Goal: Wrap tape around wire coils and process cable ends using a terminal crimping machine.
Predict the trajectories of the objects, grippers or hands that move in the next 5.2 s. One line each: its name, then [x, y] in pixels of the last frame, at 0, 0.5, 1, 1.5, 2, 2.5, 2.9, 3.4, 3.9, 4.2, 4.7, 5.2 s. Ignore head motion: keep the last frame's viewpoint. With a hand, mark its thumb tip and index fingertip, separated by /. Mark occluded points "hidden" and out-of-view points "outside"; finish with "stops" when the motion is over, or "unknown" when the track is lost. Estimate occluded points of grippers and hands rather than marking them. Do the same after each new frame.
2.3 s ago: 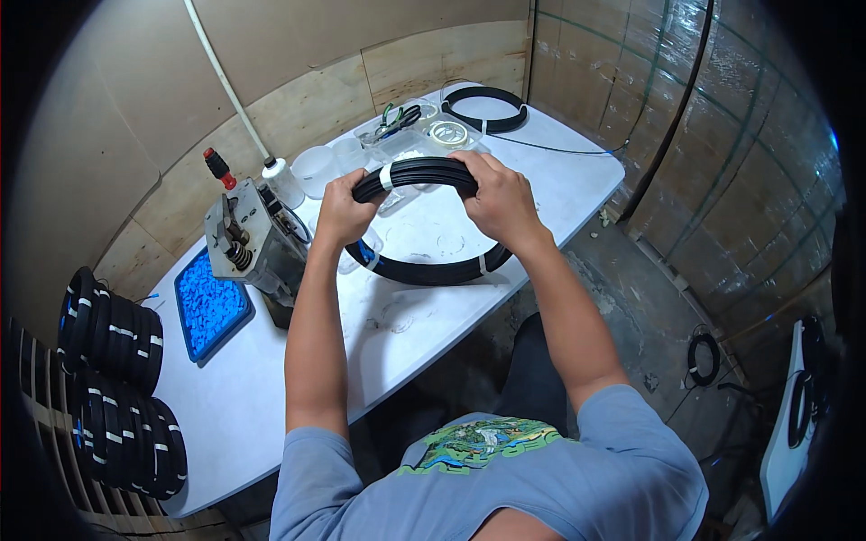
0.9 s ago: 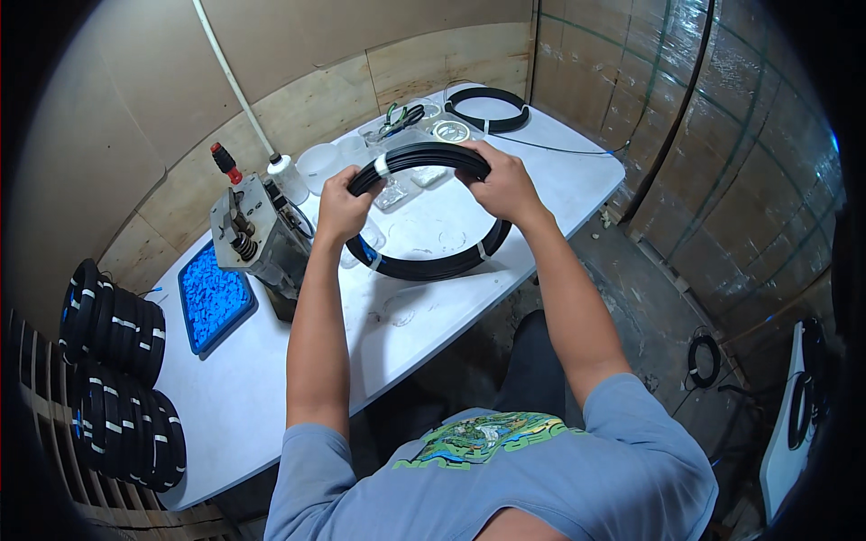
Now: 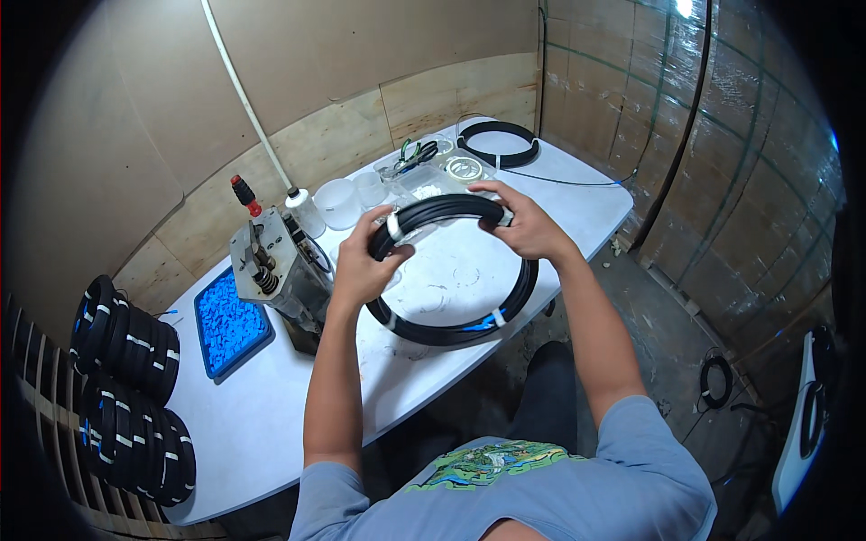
black wire coil with white tape bands: [451, 269] [451, 262] [459, 262] [430, 258] [437, 229] [426, 205] [435, 214] [445, 240] [447, 255] [444, 252] [454, 230] [447, 230]
left hand: [405, 251]/[388, 216] [413, 236]/[408, 197] [420, 232]/[398, 218] [374, 241]/[364, 257] [376, 223]/[369, 223] [352, 223]/[354, 232] [364, 231]/[366, 244] [386, 226]/[377, 224] [397, 236]/[390, 240] [386, 231]/[382, 244] [391, 234]/[386, 225] [371, 217]/[371, 232]
right hand: [481, 222]/[471, 190] [477, 221]/[449, 192] [488, 222]/[480, 196] [483, 249]/[486, 238] [477, 191]/[478, 182] [491, 200]/[489, 197] [505, 200]/[504, 199] [498, 206]/[503, 206] [488, 220]/[491, 209] [490, 235]/[493, 225] [489, 181]/[487, 174] [505, 182]/[500, 166]

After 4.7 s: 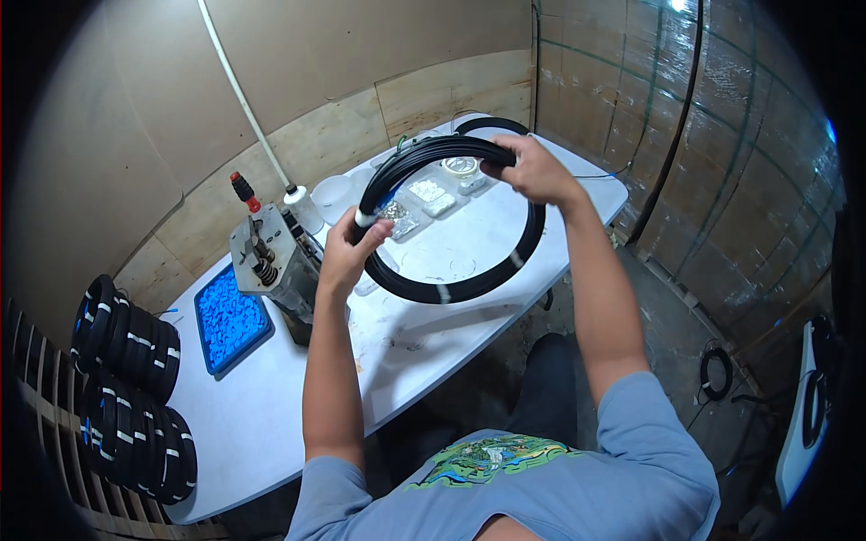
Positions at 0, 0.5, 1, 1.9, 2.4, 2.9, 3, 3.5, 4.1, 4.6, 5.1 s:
black wire coil with white tape bands: [449, 219] [443, 219] [438, 219] [448, 222] [464, 258] [440, 240] [440, 239] [447, 232] [445, 244] [446, 247] [461, 275]
left hand: [389, 223]/[383, 216] [369, 208]/[369, 223] [362, 217]/[366, 237] [388, 234]/[386, 245] [411, 242]/[400, 238] [356, 231]/[352, 213] [347, 229]/[362, 220] [368, 239]/[375, 252] [383, 234]/[373, 252] [384, 238]/[380, 248] [403, 261]/[395, 254]
right hand: [483, 171]/[481, 165] [499, 171]/[494, 156] [499, 231]/[507, 212] [514, 229]/[511, 207] [494, 218]/[482, 188] [519, 191]/[516, 187] [530, 188]/[508, 186] [522, 217]/[519, 221] [511, 236]/[516, 223] [511, 240]/[510, 226] [497, 223]/[482, 196]

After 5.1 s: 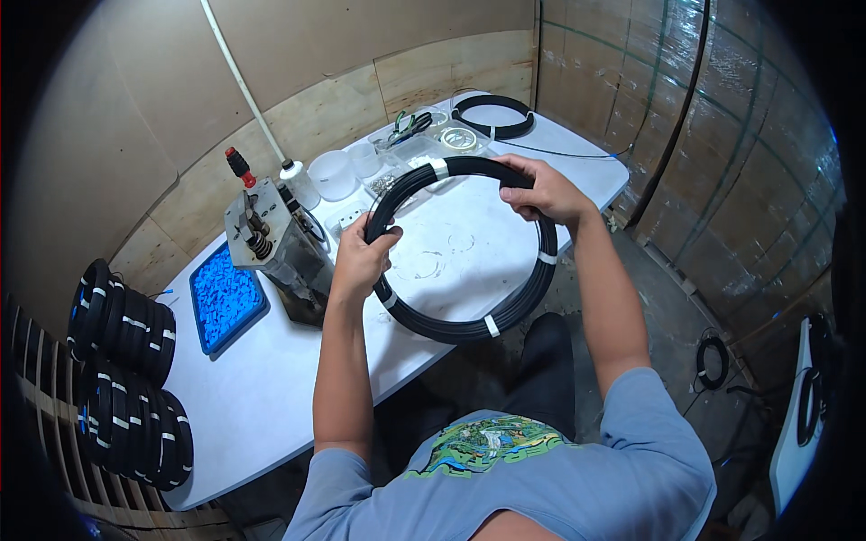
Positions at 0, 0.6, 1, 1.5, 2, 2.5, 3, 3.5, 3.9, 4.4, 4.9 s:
black wire coil with white tape bands: [460, 249] [439, 227] [442, 219] [449, 226] [466, 245] [432, 205] [439, 214] [440, 222] [445, 224] [461, 254] [434, 218]
left hand: [401, 234]/[393, 227] [371, 221]/[365, 225] [384, 217]/[376, 224] [385, 229]/[383, 237] [407, 232]/[398, 229] [363, 213]/[357, 227] [367, 215]/[362, 230] [379, 220]/[377, 230] [383, 230]/[378, 237] [405, 240]/[396, 243] [363, 223]/[356, 237]
right hand: [499, 196]/[483, 169] [507, 212]/[510, 202] [509, 220]/[512, 224] [513, 225]/[519, 210] [505, 198]/[490, 165] [521, 197]/[512, 183] [519, 208]/[519, 194] [515, 216]/[513, 221] [514, 224]/[519, 213] [497, 214]/[477, 172] [512, 211]/[509, 211]

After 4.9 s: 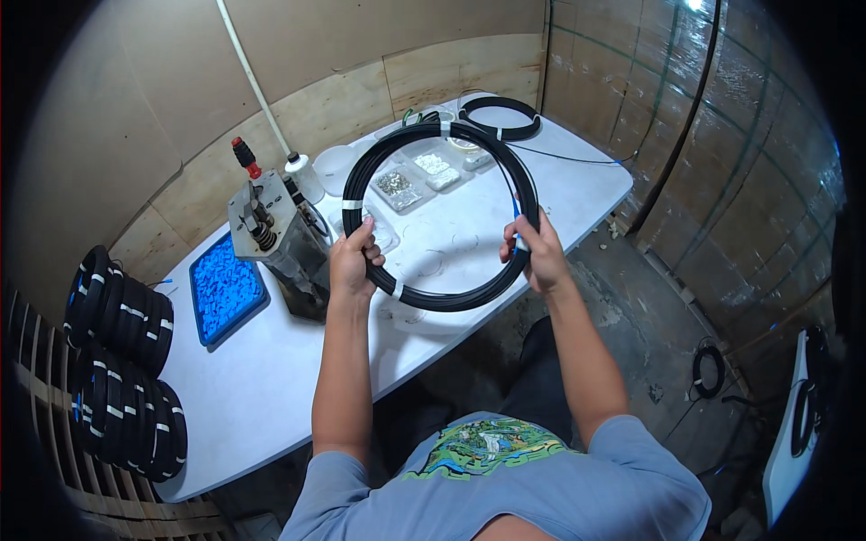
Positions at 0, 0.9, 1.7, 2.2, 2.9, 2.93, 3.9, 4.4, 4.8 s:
left hand: [370, 219]/[363, 232] [373, 216]/[367, 232] [373, 221]/[365, 237] [375, 221]/[368, 236] [376, 223]/[370, 238] [376, 223]/[370, 239] [381, 234]/[372, 233] [382, 240]/[375, 243] [391, 237]/[385, 245]
right hand: [520, 213]/[516, 213] [507, 225]/[510, 211] [516, 220]/[513, 209] [515, 223]/[514, 215] [514, 225]/[515, 220] [514, 225]/[516, 219] [546, 223]/[531, 211] [514, 245]/[524, 220] [521, 246]/[523, 221]

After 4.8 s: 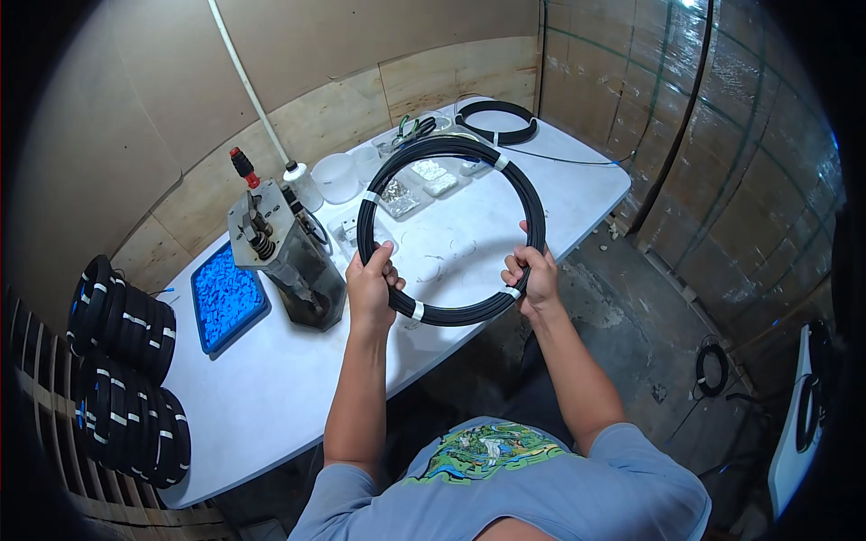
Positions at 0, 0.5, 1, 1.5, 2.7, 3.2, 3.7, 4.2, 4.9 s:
black wire coil with white tape bands: [451, 230] [463, 260] [451, 238] [448, 240] [456, 257] [445, 242] [430, 231] [443, 257] [437, 242]
left hand: [388, 244]/[382, 252] [400, 253]/[390, 248] [379, 250]/[370, 247] [378, 251]/[371, 252] [397, 233]/[386, 224] [374, 235]/[364, 233] [340, 235]/[336, 213] [367, 255]/[369, 266] [365, 238]/[360, 238]
right hand: [518, 249]/[520, 224] [533, 231]/[517, 202] [520, 237]/[529, 208] [520, 240]/[541, 201] [533, 229]/[507, 171] [505, 210]/[484, 170] [536, 186]/[520, 179] [510, 252]/[522, 268] [505, 237]/[511, 215]

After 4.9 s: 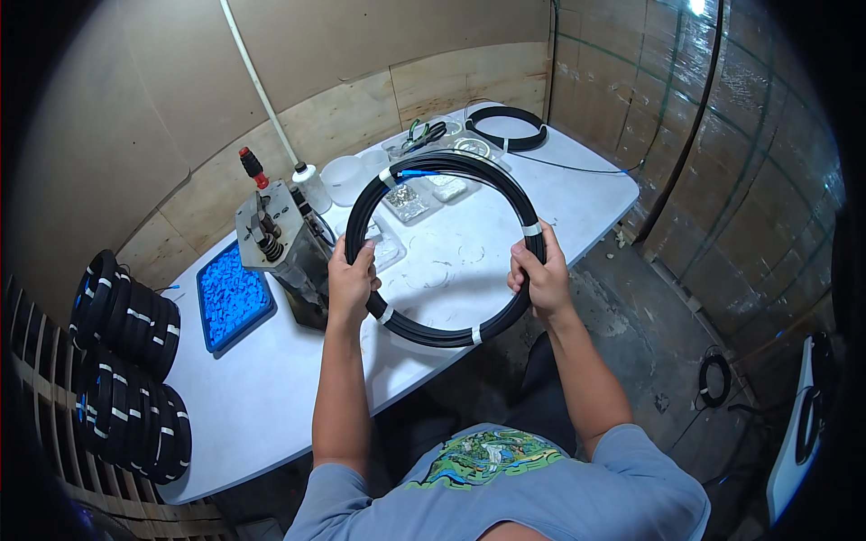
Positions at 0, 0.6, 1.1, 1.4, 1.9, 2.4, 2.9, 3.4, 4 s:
black wire coil with white tape bands: [445, 249] [447, 262] [457, 225] [454, 241] [449, 244] [443, 253] [448, 236] [453, 258] [437, 268]
left hand: [373, 242]/[368, 242] [370, 253]/[366, 230] [346, 245]/[389, 266] [367, 241]/[388, 264] [375, 242]/[375, 260] [354, 245]/[353, 225] [370, 260]/[375, 266] [370, 244]/[388, 258] [353, 252]/[368, 263]
right hand: [513, 245]/[520, 224] [528, 231]/[526, 219] [529, 227]/[526, 229] [544, 204]/[521, 222] [534, 224]/[531, 204] [532, 223]/[525, 210] [516, 236]/[516, 240] [530, 229]/[520, 235] [519, 230]/[510, 241]

